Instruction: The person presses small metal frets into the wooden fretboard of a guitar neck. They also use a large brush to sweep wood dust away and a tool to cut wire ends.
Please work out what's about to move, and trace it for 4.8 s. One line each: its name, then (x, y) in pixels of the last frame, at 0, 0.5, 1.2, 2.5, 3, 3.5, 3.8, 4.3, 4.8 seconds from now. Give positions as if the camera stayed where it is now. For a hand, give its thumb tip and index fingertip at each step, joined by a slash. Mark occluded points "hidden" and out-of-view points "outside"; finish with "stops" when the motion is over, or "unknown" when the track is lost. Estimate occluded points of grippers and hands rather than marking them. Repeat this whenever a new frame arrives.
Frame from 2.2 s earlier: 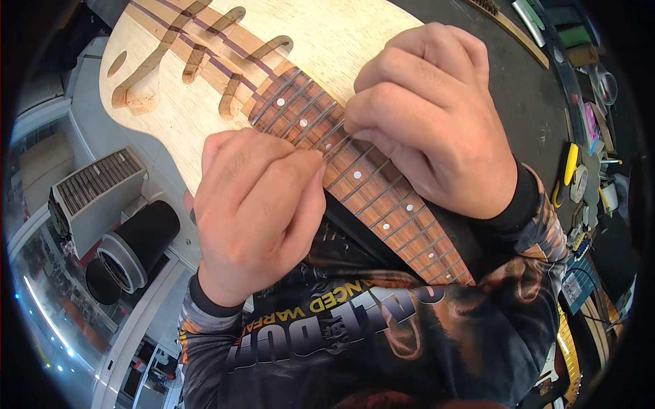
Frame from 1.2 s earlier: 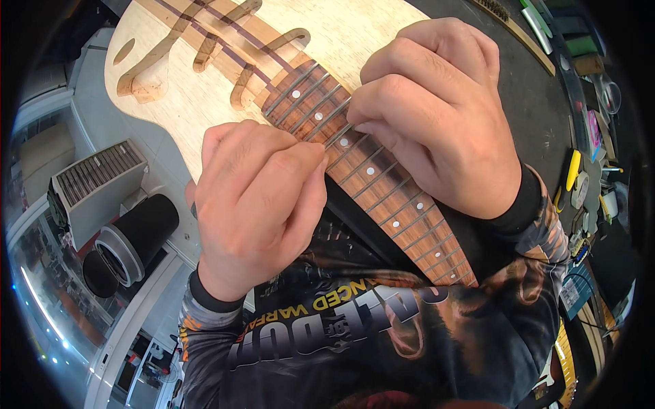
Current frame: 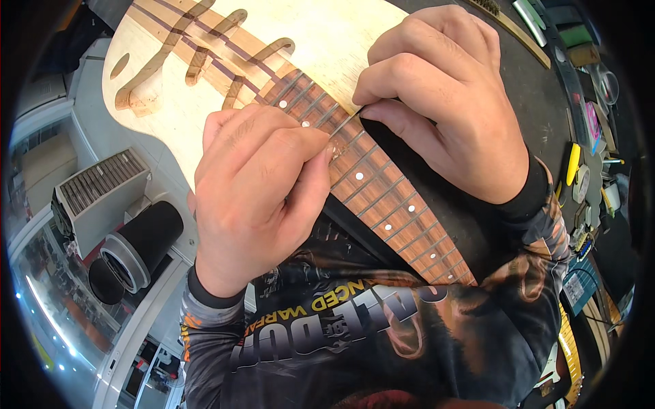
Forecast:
thin metal scraper blade: (346, 122) (347, 128) (351, 146) (348, 123) (359, 133) (363, 146) (352, 149) (346, 159) (346, 165)
left hand: (311, 145)/(317, 141) (312, 152)/(320, 146) (316, 169)/(326, 154) (322, 152)/(325, 148) (328, 158)/(331, 151) (329, 166)/(332, 160) (317, 170)/(321, 164) (312, 177)/(315, 171) (316, 180)/(316, 176)
right hand: (373, 108)/(369, 91) (376, 113)/(374, 104) (381, 124)/(378, 113) (384, 115)/(378, 102) (390, 120)/(382, 106) (391, 127)/(384, 114) (382, 125)/(373, 115) (379, 137)/(368, 128) (379, 139)/(367, 129)

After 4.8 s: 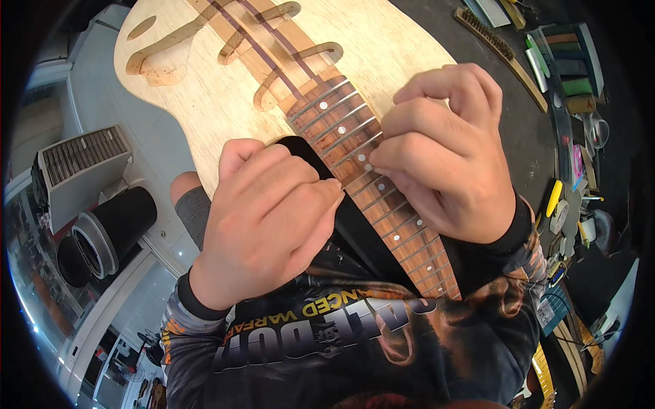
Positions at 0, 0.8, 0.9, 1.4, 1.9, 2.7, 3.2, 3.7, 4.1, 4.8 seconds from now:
thin metal scraper blade: (357, 178) (371, 173) (366, 156) (90, 156) (179, 144) (198, 187) (199, 145) stops
large yellow-handled paintbrush: hidden hidden hidden outside outside outside outside (552, 85) (507, 89) (358, 96)
left hand: (323, 188)/(329, 184) (337, 193)/(343, 178) (336, 182)/(342, 169) (100, 154)/(112, 155) (190, 145)/(201, 149) (205, 188)/(214, 188) (203, 146)/(212, 150) (200, 140)/(209, 144) stops
right hand: (389, 157)/(385, 147) (402, 153)/(397, 141) (402, 142)/(395, 129) (571, 116)/(568, 99) (521, 133)/(525, 126) outside outside (474, 15)/(497, 15) (459, 10)/(489, 8) outside

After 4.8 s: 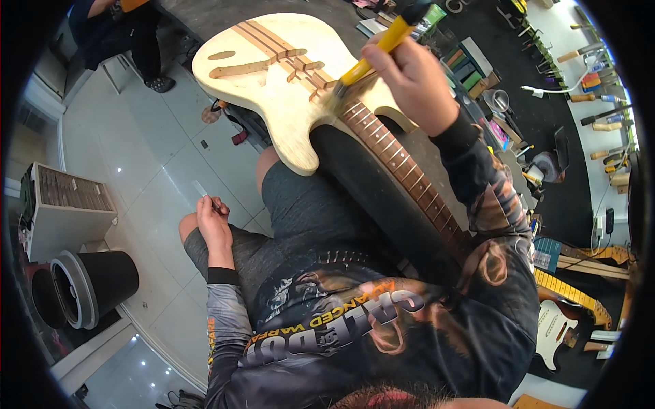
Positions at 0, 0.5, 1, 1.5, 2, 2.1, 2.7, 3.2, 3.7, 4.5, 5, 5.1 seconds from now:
thin metal scraper blade: (202, 191) (203, 189) (207, 184) (209, 179) (214, 173) (222, 162) (227, 193) (179, 208) (169, 104) (285, 127) (355, 148) (360, 154)
large yellow-handled paintbrush: (364, 65) (384, 133) (381, 72) (438, 172) (513, 226) (517, 232) (385, 83) (445, 117) (445, 175) stops
left hand: (203, 192)/(210, 199) (204, 190)/(211, 197) (209, 185)/(214, 190) (209, 182)/(214, 185) (216, 173)/(225, 180) (225, 168)/(235, 177) (233, 200)/(242, 208) (186, 213)/(194, 217) (171, 117)/(181, 119) (339, 163)/(345, 148) (339, 165)/(349, 151) (339, 166)/(350, 152)
right hand: (361, 52)/(373, 51) (380, 116)/(399, 115) (378, 59)/(375, 57) (430, 111)/(419, 123) (495, 192)/(507, 190) (506, 200)/(517, 201) (365, 41)/(365, 42) (419, 97)/(433, 87) (407, 134)/(416, 112) (394, 129)/(387, 99) (374, 152)/(370, 133) (373, 156)/(373, 135)

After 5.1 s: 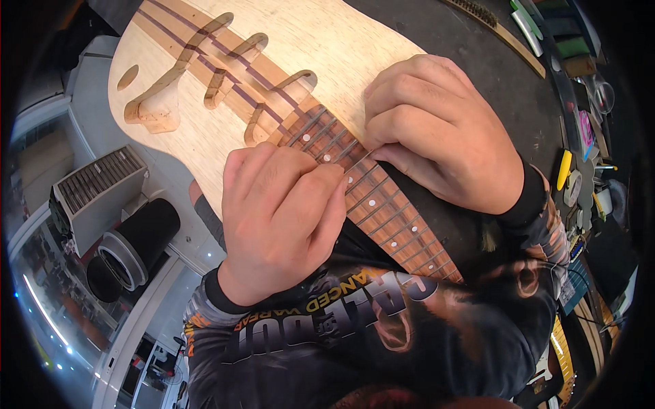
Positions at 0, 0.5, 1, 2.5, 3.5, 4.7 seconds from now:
thin metal scraper blade: (357, 162) (355, 152) (357, 148) (356, 154) (360, 147) (363, 153)
right hand: (384, 154)/(378, 135) (383, 145)/(380, 129) (382, 140)/(380, 127) stops

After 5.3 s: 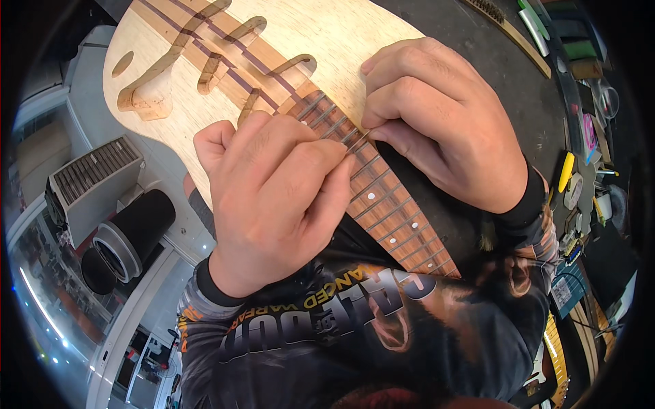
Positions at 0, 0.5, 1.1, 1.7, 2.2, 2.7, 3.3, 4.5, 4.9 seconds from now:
thin metal scraper blade: (358, 142) (358, 142) (353, 147) (356, 150) (357, 136) (363, 147) (357, 134) (348, 155) (348, 154)
left hand: (327, 158)/(333, 151) (326, 152)/(333, 153) (322, 157)/(329, 159) (324, 159)/(333, 161) (326, 150)/(335, 154) (329, 154)/(338, 158) (327, 150)/(336, 150) (320, 164)/(327, 165) (320, 163)/(328, 165)
right hand: (380, 132)/(383, 116) (380, 137)/(379, 118) (378, 138)/(378, 118) (378, 140)/(377, 123) (381, 132)/(381, 114) (383, 134)/(383, 121) (381, 131)/(381, 113) (373, 149)/(368, 131) (373, 149)/(365, 128)

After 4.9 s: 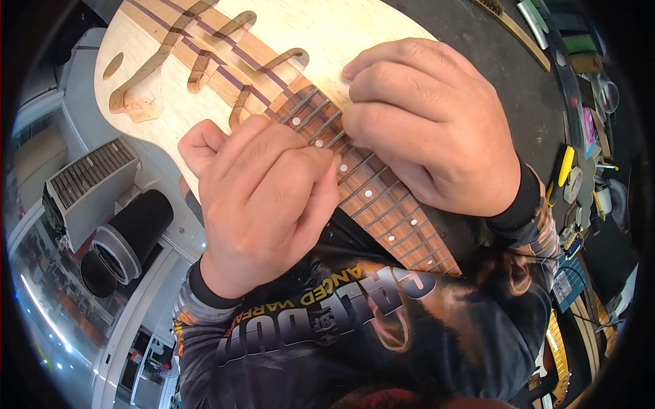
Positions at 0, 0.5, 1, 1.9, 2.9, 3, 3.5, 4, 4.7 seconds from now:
thin metal scraper blade: (344, 149) (341, 133) (342, 158) (338, 155) (335, 144) (335, 148) (338, 154) (341, 153) (343, 132)
left hand: (315, 159)/(324, 162) (310, 148)/(317, 152) (311, 167)/(318, 170) (308, 164)/(315, 169) (306, 160)/(312, 164) (306, 159)/(310, 165) (309, 164)/(313, 169) (312, 164)/(316, 170) (310, 149)/(318, 155)
right hand: (370, 144)/(361, 123) (371, 125)/(361, 108) (370, 142)/(361, 128) (361, 147)/(356, 129) (363, 136)/(359, 121) (365, 134)/(358, 119) (372, 137)/(361, 125) (373, 140)/(360, 126) (370, 120)/(364, 107)

